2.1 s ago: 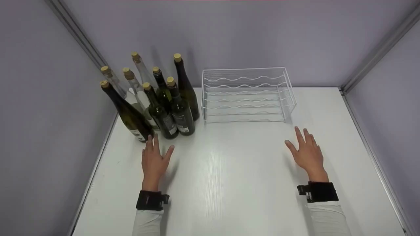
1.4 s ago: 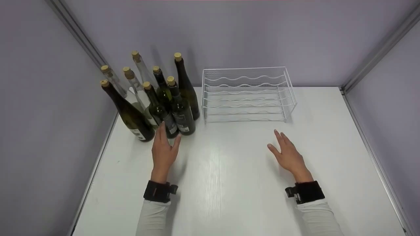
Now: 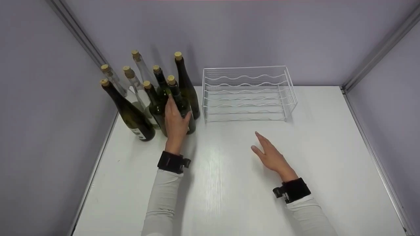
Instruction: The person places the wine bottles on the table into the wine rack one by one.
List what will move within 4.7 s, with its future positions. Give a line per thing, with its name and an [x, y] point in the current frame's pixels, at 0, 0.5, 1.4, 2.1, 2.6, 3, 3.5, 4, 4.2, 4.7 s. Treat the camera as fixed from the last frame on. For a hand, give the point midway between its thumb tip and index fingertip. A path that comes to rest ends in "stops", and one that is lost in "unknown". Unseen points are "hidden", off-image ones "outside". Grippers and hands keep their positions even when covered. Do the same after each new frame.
green wine bottle with dark blue neck foil: [182, 109] [187, 111] [204, 116] [210, 130] [217, 136] [218, 140] [219, 141] [220, 142] [222, 144] [227, 145]
left hand: [179, 102] [184, 104] [205, 113] [222, 127] [230, 135] [233, 141] [236, 146] [237, 146] [238, 147] [239, 150]
right hand: [254, 139] [249, 140] [247, 140] [248, 136] [251, 134] [248, 141] [244, 152] [244, 154] [244, 155] [250, 158]

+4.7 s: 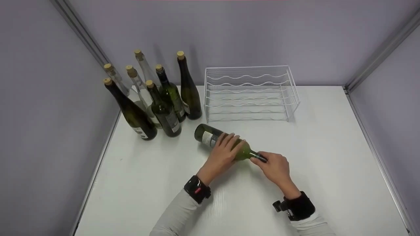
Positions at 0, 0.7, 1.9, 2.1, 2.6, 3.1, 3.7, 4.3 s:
green wine bottle with dark blue neck foil: [229, 144] [245, 138] [272, 129] [275, 128] [281, 121] [278, 114] [278, 111] [277, 110]
right hand: [252, 158] [265, 157] [288, 150] [289, 149] [288, 147] [283, 139] [283, 134] [282, 132]

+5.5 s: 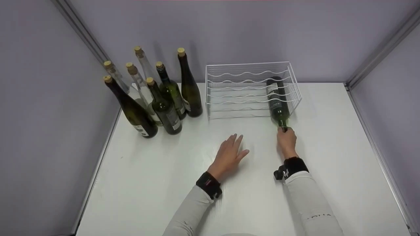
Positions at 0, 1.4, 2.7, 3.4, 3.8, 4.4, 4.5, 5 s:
right hand: [280, 129] [283, 125] [281, 124] [282, 124] [276, 123] [260, 128] [257, 130] [247, 133]

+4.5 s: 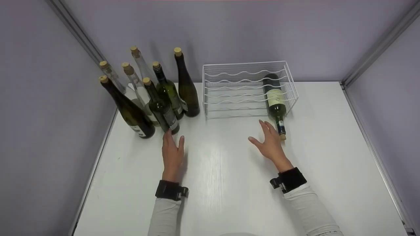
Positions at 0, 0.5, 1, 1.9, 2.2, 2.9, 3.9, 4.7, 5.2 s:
green wine bottle with cream label: [161, 109] [161, 109] [161, 109] [161, 109] [162, 111] [166, 117] [190, 122] [201, 133] [205, 140]
left hand: [175, 132] [163, 126] [162, 121] [160, 114] [162, 113] [167, 117] [185, 124] [197, 133] [203, 138]
right hand: [254, 129] [244, 132] [231, 133] unknown

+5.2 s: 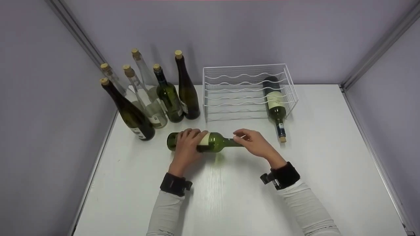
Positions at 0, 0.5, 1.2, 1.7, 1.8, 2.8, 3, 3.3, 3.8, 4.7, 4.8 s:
green wine bottle with cream label: [205, 142] [210, 145] [212, 148] [215, 146] [217, 145] [229, 141] [234, 141] [239, 138] [248, 132] [257, 126] [258, 126]
left hand: [203, 140] [207, 142] [209, 146] [210, 144] [210, 144] [211, 138] [213, 139] [215, 140] [219, 139] unknown
right hand: [232, 136] [230, 148] [230, 152] [234, 151] [235, 151] [248, 150] [251, 150] [256, 149] [262, 146] [268, 143] [269, 142]

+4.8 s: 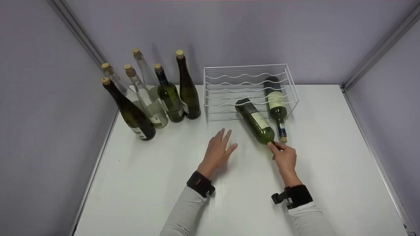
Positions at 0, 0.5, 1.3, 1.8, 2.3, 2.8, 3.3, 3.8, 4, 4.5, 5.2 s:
green wine bottle with cream label: [259, 126] [262, 123] [262, 119] [262, 116] [260, 115] [259, 113] [258, 110] [258, 108] stops
right hand: [270, 143] [270, 140] [268, 136] [266, 134] [265, 134] [264, 131] [262, 127] [262, 127] [261, 128] [260, 127] [258, 124]

